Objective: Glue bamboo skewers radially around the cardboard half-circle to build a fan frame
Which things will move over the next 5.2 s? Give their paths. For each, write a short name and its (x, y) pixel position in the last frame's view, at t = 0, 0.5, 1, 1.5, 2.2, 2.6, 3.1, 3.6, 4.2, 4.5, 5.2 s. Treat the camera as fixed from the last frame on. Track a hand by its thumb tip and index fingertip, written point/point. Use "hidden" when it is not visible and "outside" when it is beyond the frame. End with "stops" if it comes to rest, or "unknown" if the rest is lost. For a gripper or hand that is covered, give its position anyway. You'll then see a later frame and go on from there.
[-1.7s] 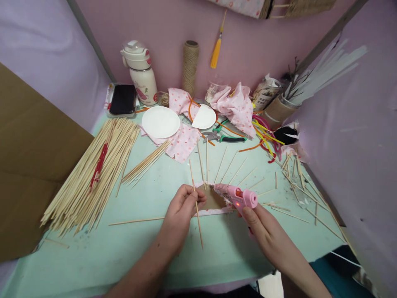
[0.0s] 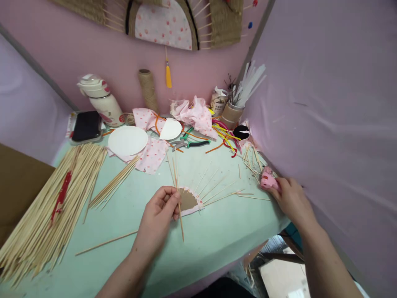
bamboo skewer: (179, 200) (198, 209) (191, 161) (182, 168) stops
left hand: (181, 190)/(179, 196) (204, 203)/(199, 207) (199, 214)/(198, 222) (194, 213)/(192, 221) (190, 211)/(190, 217) (190, 211)/(190, 216) (190, 211)/(190, 217) (189, 211)/(189, 217) (189, 211)/(190, 217) (189, 210)/(189, 217) (171, 201)/(179, 189)
right hand: (268, 183)/(272, 182) (213, 194)/(209, 186) (185, 149)/(192, 151) (176, 159)/(183, 160) (177, 160)/(183, 161) stops

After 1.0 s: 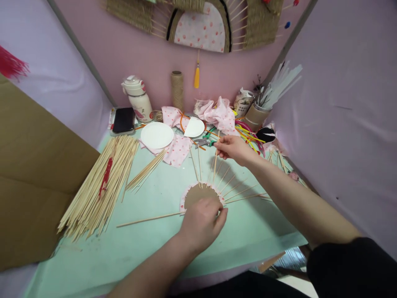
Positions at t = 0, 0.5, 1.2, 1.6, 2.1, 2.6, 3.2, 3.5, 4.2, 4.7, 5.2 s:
bamboo skewer: (216, 157) (205, 164) stops
left hand: (224, 207)/(222, 215) (216, 206)/(214, 214) (212, 204)/(212, 210) (212, 204)/(212, 210) (212, 205)/(212, 210) (211, 204)/(211, 210) (211, 204)/(211, 210) (212, 204)/(211, 210) (195, 192)/(203, 182) (196, 191)/(203, 187) (206, 209)/(201, 193)
right hand: (211, 145)/(218, 148) (199, 154)/(207, 156) (200, 156)/(206, 157) stops

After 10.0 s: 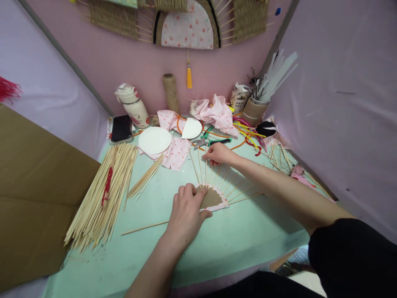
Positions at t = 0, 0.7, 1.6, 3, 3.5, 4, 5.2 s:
left hand: (208, 211)/(207, 190) (208, 211)/(207, 191) (207, 211)/(207, 190) (205, 211)/(208, 190) (208, 210)/(207, 194) (201, 197)/(206, 194) (199, 197)/(206, 190)
right hand: (203, 157)/(208, 162) (203, 157)/(208, 161) (206, 149)/(212, 155) outside outside (214, 262)/(216, 268) (215, 197)/(208, 192)

